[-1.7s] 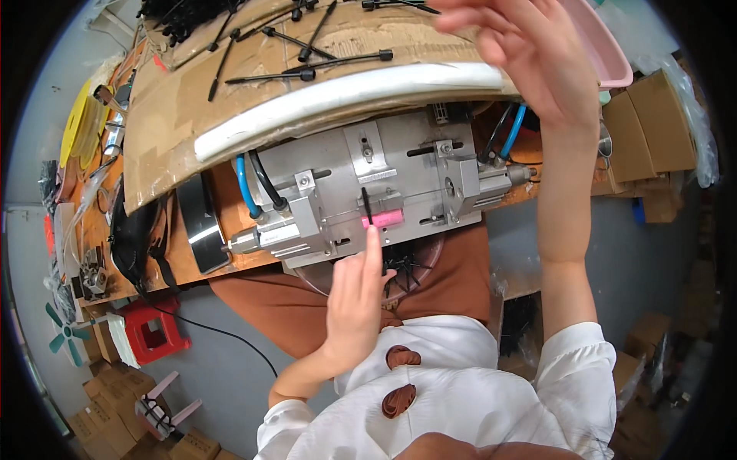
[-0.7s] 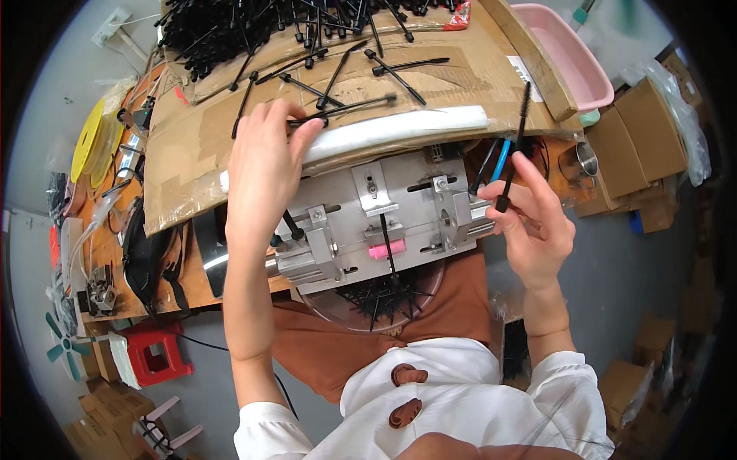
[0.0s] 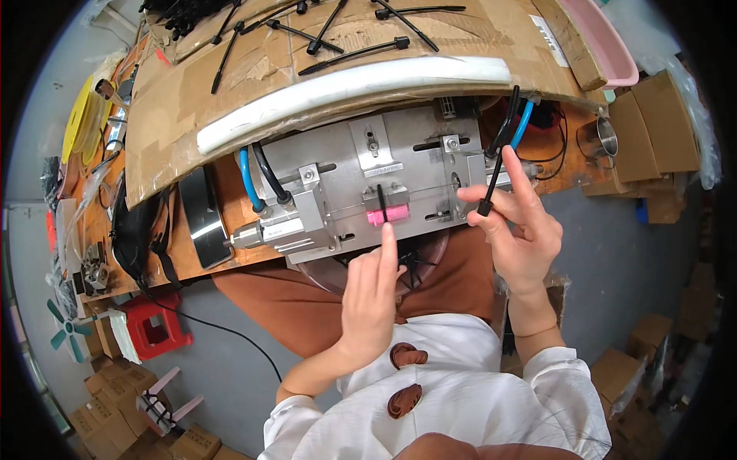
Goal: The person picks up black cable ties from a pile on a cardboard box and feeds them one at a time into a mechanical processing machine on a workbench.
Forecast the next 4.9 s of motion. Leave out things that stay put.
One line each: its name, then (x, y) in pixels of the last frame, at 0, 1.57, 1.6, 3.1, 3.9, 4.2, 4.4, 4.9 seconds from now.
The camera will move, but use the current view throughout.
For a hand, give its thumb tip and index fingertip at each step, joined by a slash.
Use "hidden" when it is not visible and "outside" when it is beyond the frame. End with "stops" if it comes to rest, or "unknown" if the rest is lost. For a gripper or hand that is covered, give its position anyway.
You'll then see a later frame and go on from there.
black cable tie: (328, 23) (278, 62) (287, 77) hidden hidden hidden hidden hidden
black cable tie: (305, 37) (305, 37) (305, 37) (368, 196) hidden hidden hidden hidden
black cable tie: (409, 24) (409, 24) (409, 24) hidden (394, 215) stops
black cable tie: (420, 10) (420, 10) (420, 10) (420, 10) (420, 10) (420, 10) (420, 10) (391, 10)
black cable tie: (226, 60) (226, 60) (226, 60) (226, 60) (234, 68) (236, 70) (247, 93) (368, 206)
left hand: (389, 268)/(386, 224) (281, 137)/(277, 107) (290, 166)/(287, 130) (365, 256)/(369, 208) (231, 61)/(226, 36) (223, 80)/(230, 62) (273, 94)/(256, 84) (376, 264)/(380, 224)
right hand: (477, 206)/(505, 143) (404, 263)/(392, 215) (410, 254)/(395, 207) (406, 22)/(412, 6) (411, 261)/(402, 225) (409, 260)/(395, 221) (421, 228)/(400, 185) (396, 11)/(402, 7)

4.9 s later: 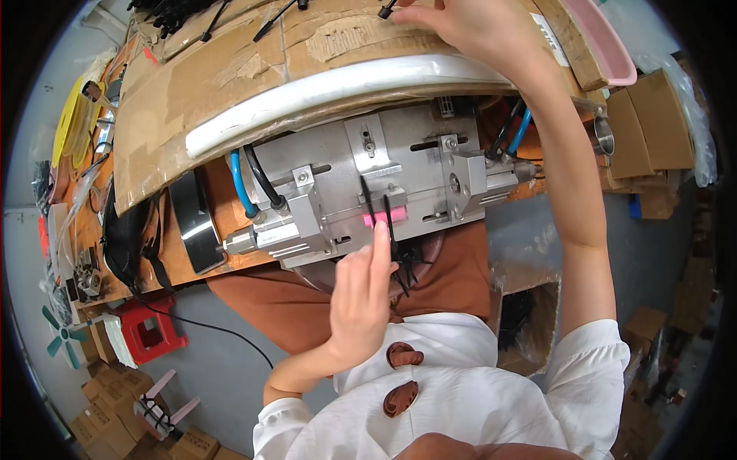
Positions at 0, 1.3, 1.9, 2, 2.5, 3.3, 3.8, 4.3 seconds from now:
black cable tie: (394, 5) (387, 213) hidden hidden hidden hidden hidden hidden
black cable tie: hidden hidden (242, 10) (248, 17) (250, 25) (216, 48) (244, 128) (386, 205)
black cable tie: hidden hidden hidden hidden hidden outside outside (565, 26)
left hand: (375, 266)/(380, 226) (354, 267)/(341, 216) (226, 47)/(232, 36) (222, 60)/(230, 51) (227, 84)/(237, 72) (221, 97)/(222, 78) (268, 179)/(241, 120) (384, 261)/(391, 212)
right hand: (398, 5)/(405, 1) (407, 260)/(393, 213) outside outside outside outside outside (602, 75)/(575, 40)

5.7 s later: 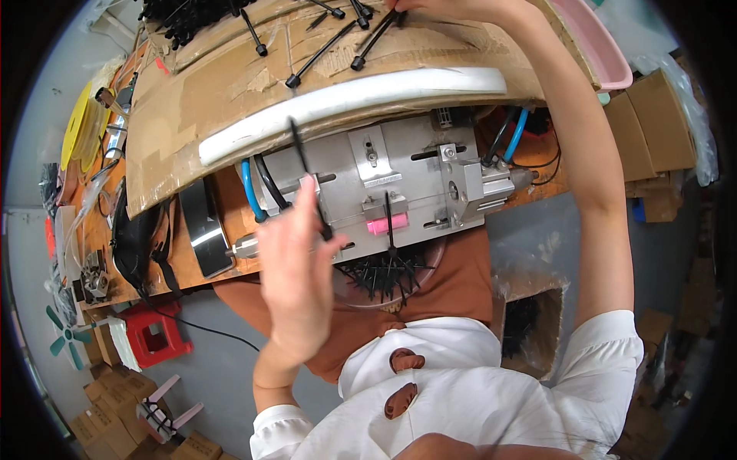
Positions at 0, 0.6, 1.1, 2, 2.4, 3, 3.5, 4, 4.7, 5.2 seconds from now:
black cable tie: (309, 178) (378, 217) hidden hidden hidden hidden hidden hidden hidden hidden
black cable tie: (375, 37) (375, 37) (375, 37) (461, 134) (381, 222) hidden hidden hidden hidden hidden
black cable tie: (321, 53) (321, 53) (318, 55) (381, 217) hidden hidden hidden hidden hidden hidden
black cable tie: hidden (530, 39) (384, 222) hidden hidden hidden hidden hidden hidden hidden
black cable tie: (252, 31) (252, 31) (252, 31) (252, 31) (234, 24) (383, 215) (390, 256) hidden hidden hidden
black cable tie: hidden hidden hidden hidden hidden hidden hidden (307, 53) (379, 215) (385, 217)
black cable tie: hidden hidden hidden hidden hidden hidden hidden (356, 2) (485, 2) (471, 178)
left hand: (334, 237)/(317, 186) (393, 265)/(388, 218) (296, 89)/(304, 76) (387, 263)/(385, 209) (251, 53)/(249, 35) (385, 275)/(386, 223) (364, 67)/(364, 41) (308, 83)/(314, 64) (399, 267)/(385, 224) (395, 266)/(387, 217)
right hand: (405, 2)/(395, 1) (548, 107)/(543, 88) (388, 271)/(385, 229) (452, 212)/(447, 177) (396, 264)/(384, 227) (453, 242)/(468, 194) (485, 47)/(482, 31) (408, 12)/(401, 13) (529, 26)/(498, 15) (460, 225)/(467, 187)

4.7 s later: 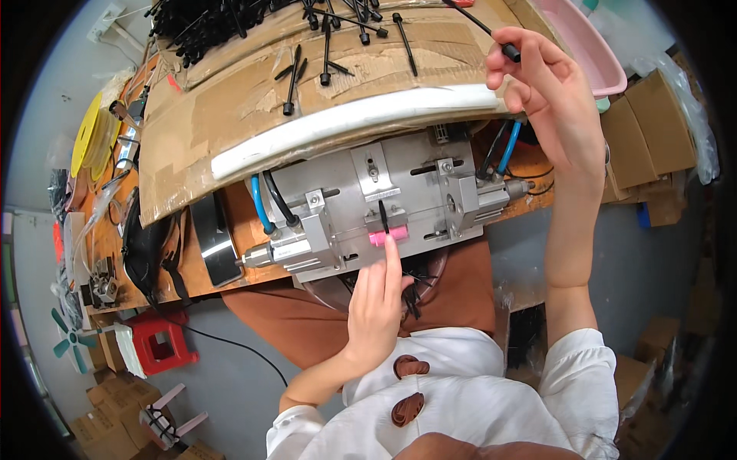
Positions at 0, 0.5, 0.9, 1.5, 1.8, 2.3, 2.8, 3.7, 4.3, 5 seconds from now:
black cable tie: (480, 25) (470, 193) (390, 235) (391, 234) hidden hidden hidden hidden hidden hidden
black cable tie: (293, 80) (293, 80) (301, 76) (281, 106) (389, 231) (397, 232) hidden hidden hidden hidden
black cable tie: hidden hidden hidden hidden hidden (424, 231) (390, 232) hidden hidden hidden
black cable tie: (326, 55) (326, 55) (326, 55) (326, 55) (326, 55) (326, 55) (314, 62) (386, 232) hidden hidden
black cable tie: hidden hidden hidden (363, 34) (363, 34) (363, 34) (363, 34) (460, 157) (390, 230) hidden
left hand: (405, 278)/(391, 237) (401, 277)/(393, 230) (296, 116)/(297, 111) (292, 165)/(288, 136) (398, 282)/(391, 239) (355, 199)/(367, 145) (298, 100)/(300, 82) (386, 289)/(389, 239) (367, 302)/(360, 253) (305, 277)/(294, 234)
right hand: (522, 45)/(494, 36) (461, 237)/(467, 201) (406, 278)/(391, 242) (387, 17)/(386, 8) (470, 40)/(462, 22) (423, 279)/(424, 237) (407, 254)/(388, 210) (447, 230)/(452, 193) (400, 278)/(394, 234) (347, 53)/(354, 43)

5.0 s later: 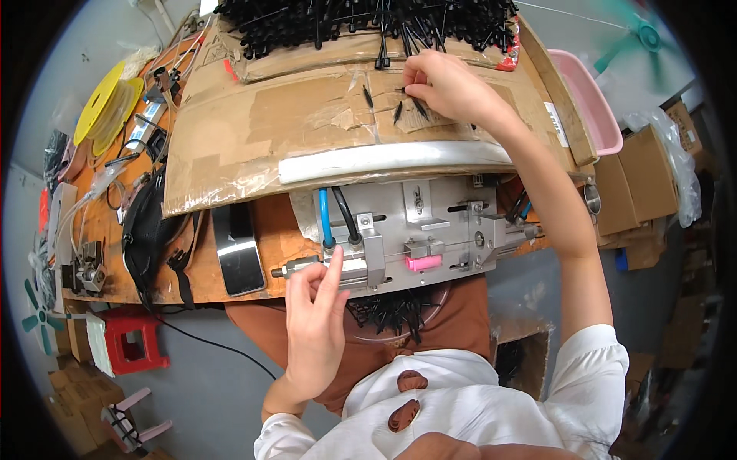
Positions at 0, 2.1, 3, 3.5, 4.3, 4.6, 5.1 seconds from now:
black cable tie: hidden (371, 46) (353, 74) (340, 53) (307, 57) (284, 89) (411, 257)
left hand: (339, 295)/(341, 252) (417, 338)/(413, 325) (343, 96)/(347, 85) (318, 46)/(331, 40) (280, 86)/(291, 68) (290, 140)/(292, 121) (397, 312)/(415, 268)
right hand: (404, 90)/(410, 82) (412, 40)/(422, 32) (426, 61)/(403, 55) (481, 82)/(476, 88) (373, 71)/(371, 62) (392, 78)/(403, 71) (448, 19)/(436, 7)

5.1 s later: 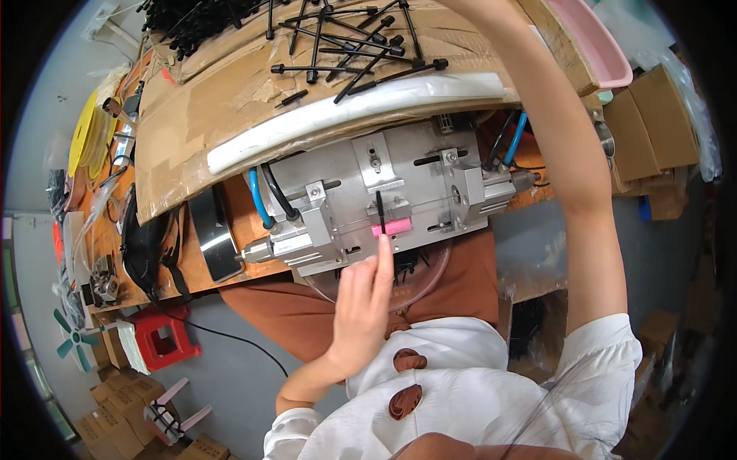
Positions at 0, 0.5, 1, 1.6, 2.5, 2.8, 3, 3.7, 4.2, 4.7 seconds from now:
black cable tie: hidden (519, 28) (391, 225) (391, 226) hidden hidden hidden hidden hidden hidden
black cable tie: (317, 69) (317, 69) (318, 65) (264, 102) (390, 221) hidden hidden hidden hidden hidden
black cable tie: (367, 69) (367, 69) (367, 69) (356, 54) (518, 121) (390, 227) (390, 225) (391, 243) hidden hidden
black cable tie: (316, 48) (316, 48) (316, 48) (316, 48) (316, 48) (290, 53) (303, 41) (362, 222) (388, 222) hidden
black cable tie: hidden hidden hidden hidden hidden hidden hidden hidden (485, 30) (391, 225)
left hand: (374, 282)/(380, 234) (390, 281)/(395, 228) (272, 74)/(280, 61) (228, 146)/(237, 96) (391, 268)/(392, 221) (296, 83)/(297, 59) (289, 74)/(292, 58) (363, 274)/(354, 228) (395, 268)/(390, 222) (328, 67)/(326, 53)
right hand: outside (565, 23)/(541, 19) (395, 273)/(395, 232) (395, 42)/(381, 25) (478, 195)/(492, 139) (407, 272)/(400, 229) (401, 270)/(390, 227) (373, 14)/(367, 9) (502, 68)/(489, 52) (399, 268)/(391, 228)

